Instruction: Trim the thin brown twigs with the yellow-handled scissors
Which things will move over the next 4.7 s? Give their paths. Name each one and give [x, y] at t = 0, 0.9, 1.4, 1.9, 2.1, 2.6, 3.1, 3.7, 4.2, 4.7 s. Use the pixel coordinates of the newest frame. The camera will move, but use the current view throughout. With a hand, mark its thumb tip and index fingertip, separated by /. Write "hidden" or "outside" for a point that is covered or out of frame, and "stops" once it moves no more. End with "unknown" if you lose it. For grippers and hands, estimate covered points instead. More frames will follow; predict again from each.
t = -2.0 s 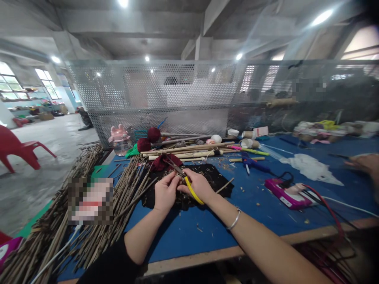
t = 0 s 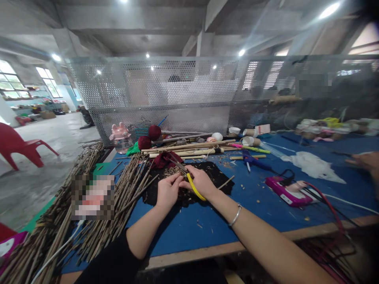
yellow-handled scissors: [188, 176] [187, 176] [187, 176] [185, 177] [186, 177] [186, 176] [190, 172] [200, 165] stops
thin brown twig: [139, 193] [139, 193] [139, 193] [139, 193] [139, 193] [139, 193] [139, 193] [142, 185] [138, 179] [155, 169]
left hand: [182, 177]/[184, 174] [183, 176]/[186, 182] [181, 176]/[185, 175] [182, 175]/[182, 174] [183, 177]/[182, 174] [181, 175]/[179, 174] [166, 169]/[169, 172] [136, 190]/[139, 192] [137, 185]/[135, 187] [157, 173]/[155, 176]
right hand: [178, 185]/[182, 173] [177, 187]/[180, 171] [178, 185]/[182, 174] [177, 188]/[181, 169] [176, 189]/[181, 169] [178, 185]/[181, 174] [184, 179]/[185, 166] [192, 167]/[193, 162] stops

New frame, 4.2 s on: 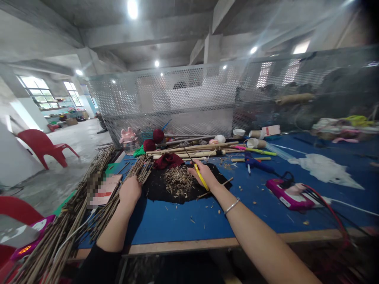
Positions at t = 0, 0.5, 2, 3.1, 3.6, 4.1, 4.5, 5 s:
yellow-handled scissors: [196, 167] [197, 167] [210, 161] [183, 175] stops
thin brown twig: [140, 177] [152, 168] [152, 166] [172, 172] stops
left hand: [140, 183]/[138, 184] [156, 172]/[154, 175] [157, 172]/[155, 171] [178, 173]/[181, 170] [176, 174]/[179, 171] [173, 171]/[178, 171] [176, 172]/[179, 170] [179, 173]/[180, 169]
right hand: [188, 169]/[189, 164] [189, 168]/[190, 163] [205, 161]/[212, 160] [173, 189]/[178, 167] [174, 186]/[178, 171] [175, 183]/[178, 171] [174, 183]/[178, 170] [172, 186]/[178, 168]

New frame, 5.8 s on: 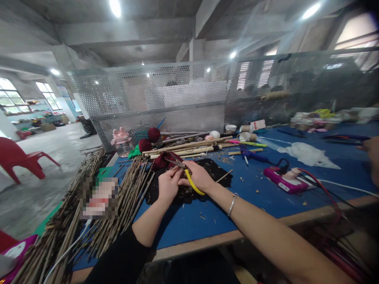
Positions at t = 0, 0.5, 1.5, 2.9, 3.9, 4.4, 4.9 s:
left hand: [182, 170]/[183, 167] [180, 169]/[181, 166] [180, 170]/[183, 168] [182, 171]/[183, 171] [180, 169]/[182, 169] [179, 170]/[182, 174] [180, 171]/[183, 170]

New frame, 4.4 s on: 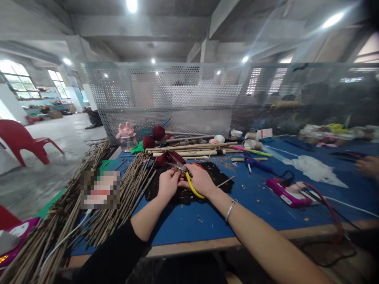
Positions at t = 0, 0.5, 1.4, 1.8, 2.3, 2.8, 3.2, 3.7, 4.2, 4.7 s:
left hand: [181, 170]/[184, 175] [182, 171]/[185, 170] [181, 171]/[185, 171] [182, 172]/[186, 175] [182, 172]/[185, 177] [181, 171]/[184, 173] [181, 169]/[181, 167] [184, 171]/[185, 170] stops

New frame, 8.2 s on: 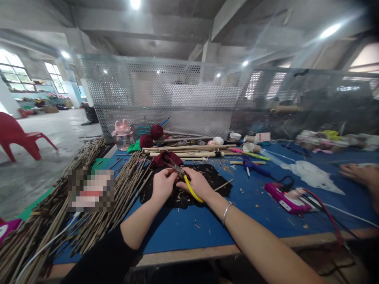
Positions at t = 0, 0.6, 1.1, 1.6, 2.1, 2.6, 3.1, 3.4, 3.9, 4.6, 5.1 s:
yellow-handled scissors: [185, 177] [186, 176] [185, 176] [185, 177] [185, 176] [185, 176] [184, 177] [184, 177] [190, 172] [215, 174] [221, 157]
short light-brown twig: [223, 185] [223, 185] [223, 185] [223, 185] [223, 185] [223, 185] [223, 185] [223, 185] [223, 185] [223, 185] [203, 177]
left hand: [178, 172]/[179, 169] [177, 172]/[181, 173] [175, 169]/[178, 170] [174, 171]/[179, 171] [176, 169]/[179, 169] [175, 168]/[177, 171] [173, 172]/[178, 171] [174, 170]/[177, 174] [180, 177]/[178, 181] [181, 176]/[182, 178] [223, 200]/[223, 199]
right hand: [177, 184]/[179, 173] [175, 185]/[179, 171] [177, 182]/[180, 173] [175, 185]/[178, 173] [177, 181]/[180, 174] [177, 181]/[180, 174] [175, 185]/[179, 171] [176, 184]/[179, 174] [182, 176]/[185, 167] [214, 183]/[211, 176] [212, 157]/[217, 150]

